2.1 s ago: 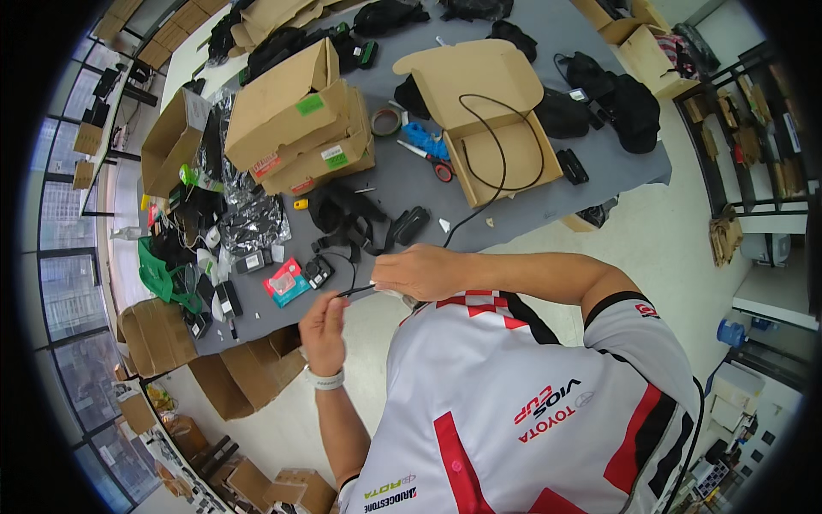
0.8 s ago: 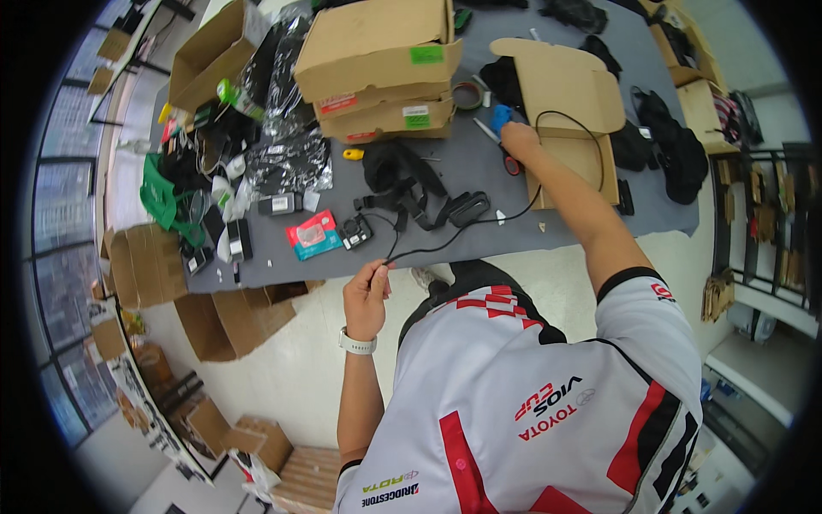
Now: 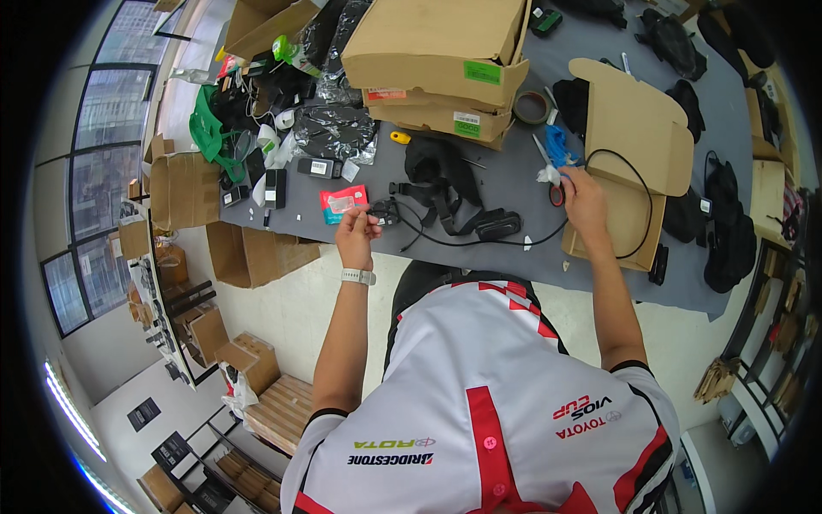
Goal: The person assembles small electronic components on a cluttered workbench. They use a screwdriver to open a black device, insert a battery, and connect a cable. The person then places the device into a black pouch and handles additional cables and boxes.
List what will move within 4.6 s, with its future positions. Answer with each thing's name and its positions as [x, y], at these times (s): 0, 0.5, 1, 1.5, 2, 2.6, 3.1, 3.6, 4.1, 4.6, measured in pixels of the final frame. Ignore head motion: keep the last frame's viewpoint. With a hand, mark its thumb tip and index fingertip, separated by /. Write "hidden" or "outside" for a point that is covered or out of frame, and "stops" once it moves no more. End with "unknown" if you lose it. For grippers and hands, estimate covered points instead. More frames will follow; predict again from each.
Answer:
long black cable: [564, 224] [570, 220] [565, 220] [549, 197] [519, 205] [538, 213] [581, 213] stops
crumpled white scrap: [548, 175] [568, 171] [546, 203] stops
black cap: [732, 247] [732, 247] [732, 247] [732, 247] [736, 249] [779, 284] [527, 245] [411, 224] [464, 250] [507, 269]
black rectangular device: [498, 225] [498, 225] [498, 225] [498, 225] [498, 225] [498, 225] [503, 221] [507, 218] [516, 218] [543, 238]
left hand: [362, 210]/[366, 205] [380, 188]/[386, 186] [394, 183]/[396, 174] [388, 156]/[388, 153] [357, 161]/[360, 160] [383, 188]/[370, 184] [506, 231]/[511, 197] [390, 194]/[395, 190] [458, 211]/[458, 209] [499, 234]/[497, 234]
right hand: [564, 180]/[566, 171] [574, 163]/[578, 157] [587, 171]/[596, 149] [688, 265]/[694, 265] [725, 254]/[738, 253] [794, 305]/[794, 309] [554, 240]/[570, 240] [491, 213]/[523, 231] [502, 234]/[526, 209] [533, 258]/[560, 231]

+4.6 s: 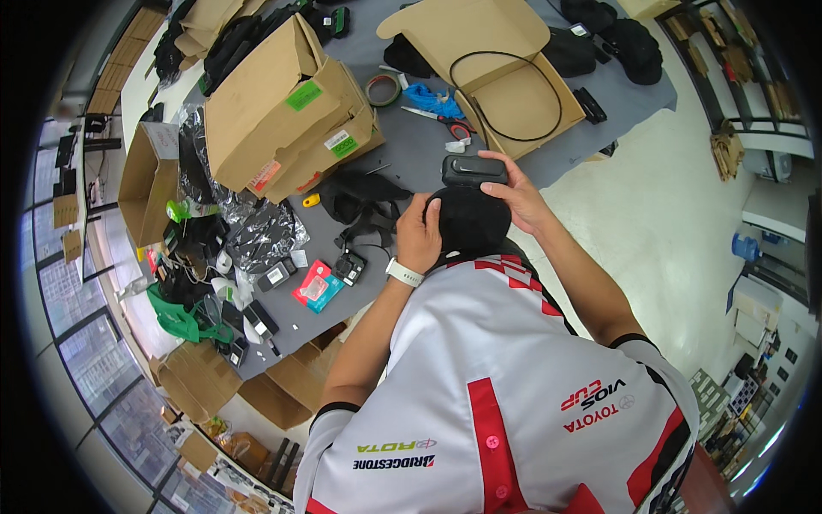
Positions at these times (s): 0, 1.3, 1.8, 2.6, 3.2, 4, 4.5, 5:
black cap: [469, 220] [478, 196] [468, 212] [486, 204] [472, 213] [456, 198] [455, 211] [456, 211]
black rectangular device: [474, 171] [467, 159] [455, 166] [476, 167] [461, 175] [477, 151] [485, 163] [490, 159]
black head strap harness: [357, 200] [357, 200] [357, 200] [357, 200] [357, 200] [362, 194] [370, 213] [360, 210]
yellow-handled screwdriver: [315, 199] [315, 199] [315, 199] [315, 199] [315, 199] [315, 199] [315, 199] [335, 191]
left hand: [436, 200]/[436, 202] [434, 183]/[429, 178] [442, 194]/[435, 188] [454, 209]/[434, 201] [451, 206]/[436, 200] [331, 200]/[332, 186] [357, 219]/[357, 222] [325, 194]/[325, 185]
right hand: [479, 192]/[481, 154] [469, 186]/[478, 143] [452, 193]/[467, 147] [499, 192]/[501, 140] [466, 210]/[475, 150] [474, 178]/[487, 136] [481, 188]/[499, 149] [484, 184]/[503, 145]

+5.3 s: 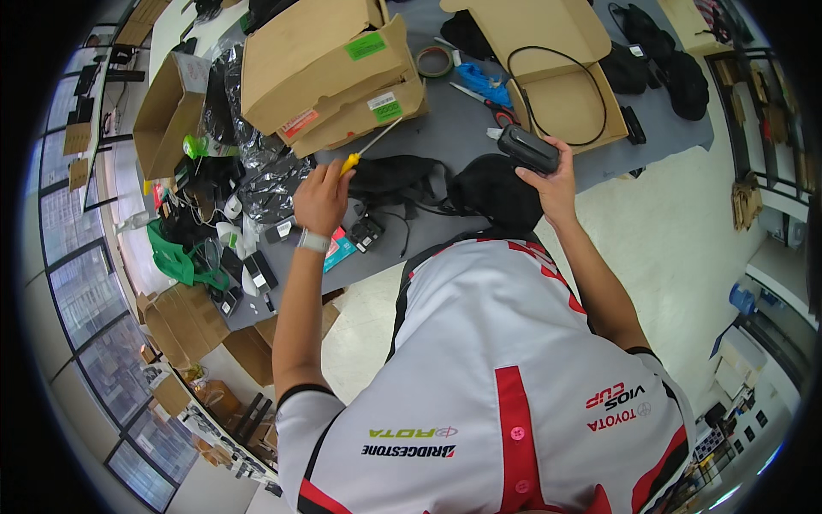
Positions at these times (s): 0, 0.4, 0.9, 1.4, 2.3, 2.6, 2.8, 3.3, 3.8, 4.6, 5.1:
black cap: [497, 190] [486, 169] [484, 170] [485, 171] [484, 170] [489, 164] [488, 162] [485, 163] [484, 164] [480, 165] [478, 167]
black rectangular device: [528, 148] [517, 126] [515, 127] [517, 129] [514, 129] [517, 127] [513, 126] [506, 128] stops
yellow-handled screwdriver: [355, 158] [483, 202] [497, 198] [503, 194] [511, 194] [501, 189] [503, 194] [485, 196] [495, 199] [501, 208] [485, 208]
left hand: [349, 176]/[340, 162] [424, 237]/[420, 216] [439, 232]/[433, 213] [439, 229]/[433, 209] [441, 233]/[444, 211] [438, 223]/[428, 208] [441, 226]/[429, 219] [418, 216]/[415, 223] [428, 226]/[418, 226] [430, 233]/[419, 224] [418, 233]/[409, 230]
right hand: [518, 170]/[543, 139] [504, 146]/[532, 116] [502, 146]/[530, 118] [503, 147]/[533, 122] [500, 146]/[529, 121] [504, 144]/[533, 117] [502, 144]/[530, 117] [497, 149]/[522, 119] stops

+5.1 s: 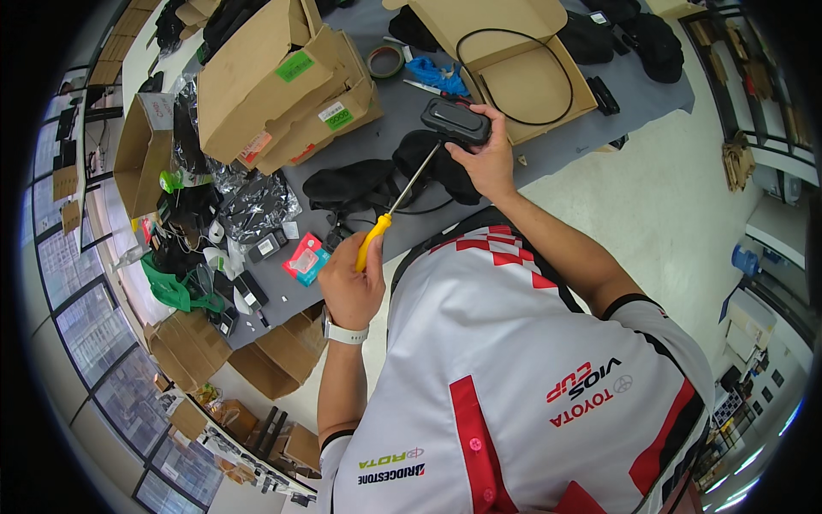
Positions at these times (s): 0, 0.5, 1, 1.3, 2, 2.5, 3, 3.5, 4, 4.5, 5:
yellow-handled screwdriver: [384, 221] [383, 220] [382, 217] [379, 218] [382, 218] [386, 215] [388, 218] [392, 222] [395, 219] [397, 209] [406, 200]
left hand: [376, 239]/[367, 238] [374, 236]/[367, 236] [373, 234]/[366, 233] [367, 228]/[366, 239] [378, 234]/[370, 225] [385, 229]/[372, 215] [381, 229]/[378, 218] [380, 234]/[374, 208] [382, 224]/[374, 207] [394, 223]/[383, 204] [408, 220]/[395, 194]
right hand: [447, 146]/[471, 108] [448, 144]/[472, 108] [446, 143]/[470, 108] [444, 142]/[465, 107] [443, 139]/[463, 105] [445, 137]/[465, 103] [445, 138]/[464, 101] [446, 142]/[464, 106] [447, 138]/[464, 102] [451, 133]/[468, 98] [459, 130]/[477, 97]

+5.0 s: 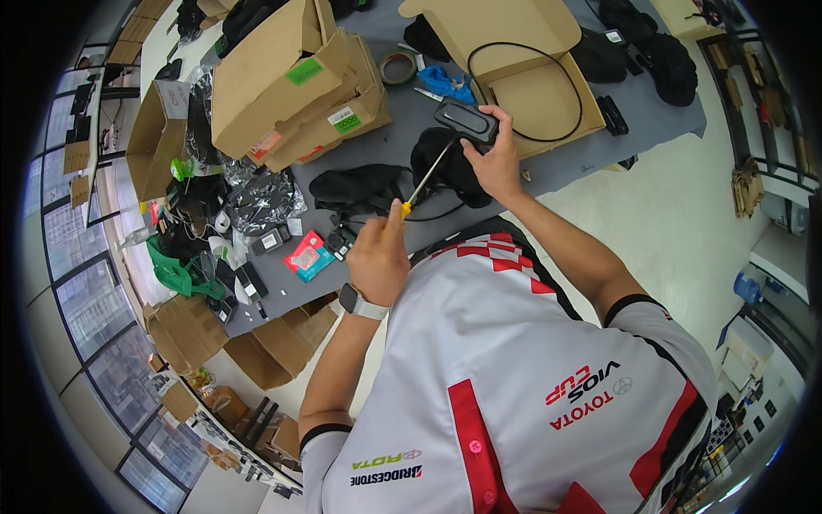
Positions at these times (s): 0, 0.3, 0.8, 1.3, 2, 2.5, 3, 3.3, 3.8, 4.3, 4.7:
black cap: [448, 166] [448, 164] [450, 159] [455, 186] [433, 216] [426, 214] [398, 237] [363, 264] [371, 247] [384, 227] [394, 224]
black rectangular device: [466, 122] [464, 119] [465, 112] [452, 133] [410, 161] [403, 161] [372, 190] [335, 225] [342, 209] [361, 179] [370, 180]
yellow-handled screwdriver: [406, 208] [415, 214] [414, 211] [363, 209] [362, 210] [355, 213] [332, 241] [309, 276] [317, 258] [336, 231] [351, 234]
left hand: [407, 227]/[396, 201] [411, 233]/[405, 203] [417, 224]/[406, 199] [391, 204]/[378, 209] [392, 203]/[385, 215] [384, 202]/[378, 216] [358, 230]/[351, 240] [330, 263]/[327, 272] [337, 245]/[334, 256] [358, 220]/[353, 231] [373, 223]/[366, 235]
right hand: [465, 142]/[484, 111] [463, 140]/[481, 109] [465, 133]/[481, 99] [461, 130]/[459, 118] [432, 135]/[415, 139] [424, 137]/[409, 140] [414, 136]/[411, 141] [392, 143]/[396, 134] [398, 143]/[400, 137] [392, 199]/[389, 188] [399, 208]/[400, 198]

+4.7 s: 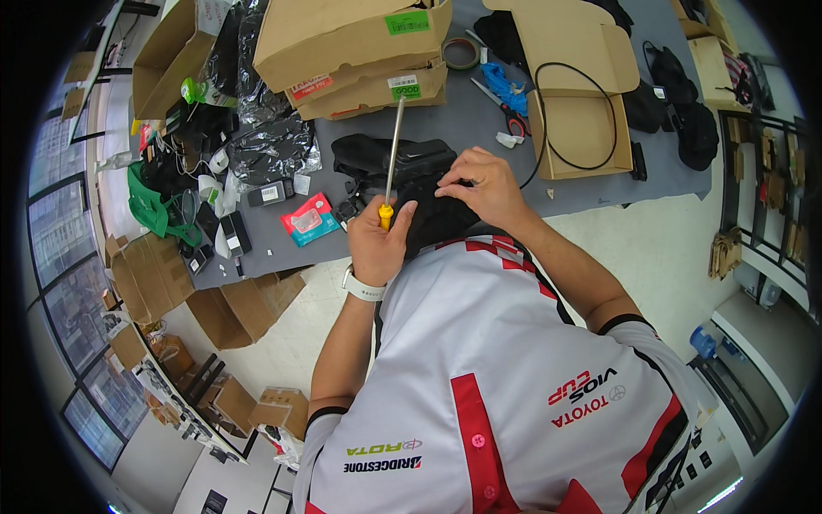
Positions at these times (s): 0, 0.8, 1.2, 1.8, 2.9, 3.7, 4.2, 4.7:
black cap: [434, 209] [449, 207] [456, 191] [460, 175] stops
black rectangular device: [421, 158] [448, 156] [463, 134] [472, 126] stops
yellow-handled screwdriver: [385, 209] [397, 203] [389, 152] [421, 223] [410, 234] [401, 235] stops
left hand: [414, 203]/[400, 213] [427, 203]/[409, 204] [408, 164]/[395, 147] [412, 247]/[402, 232] [399, 247]/[395, 246] [376, 237]/[397, 254] stops
right hand: [442, 194]/[446, 185] [453, 189]/[444, 155] [469, 168]/[454, 171] [474, 160]/[465, 152] stops

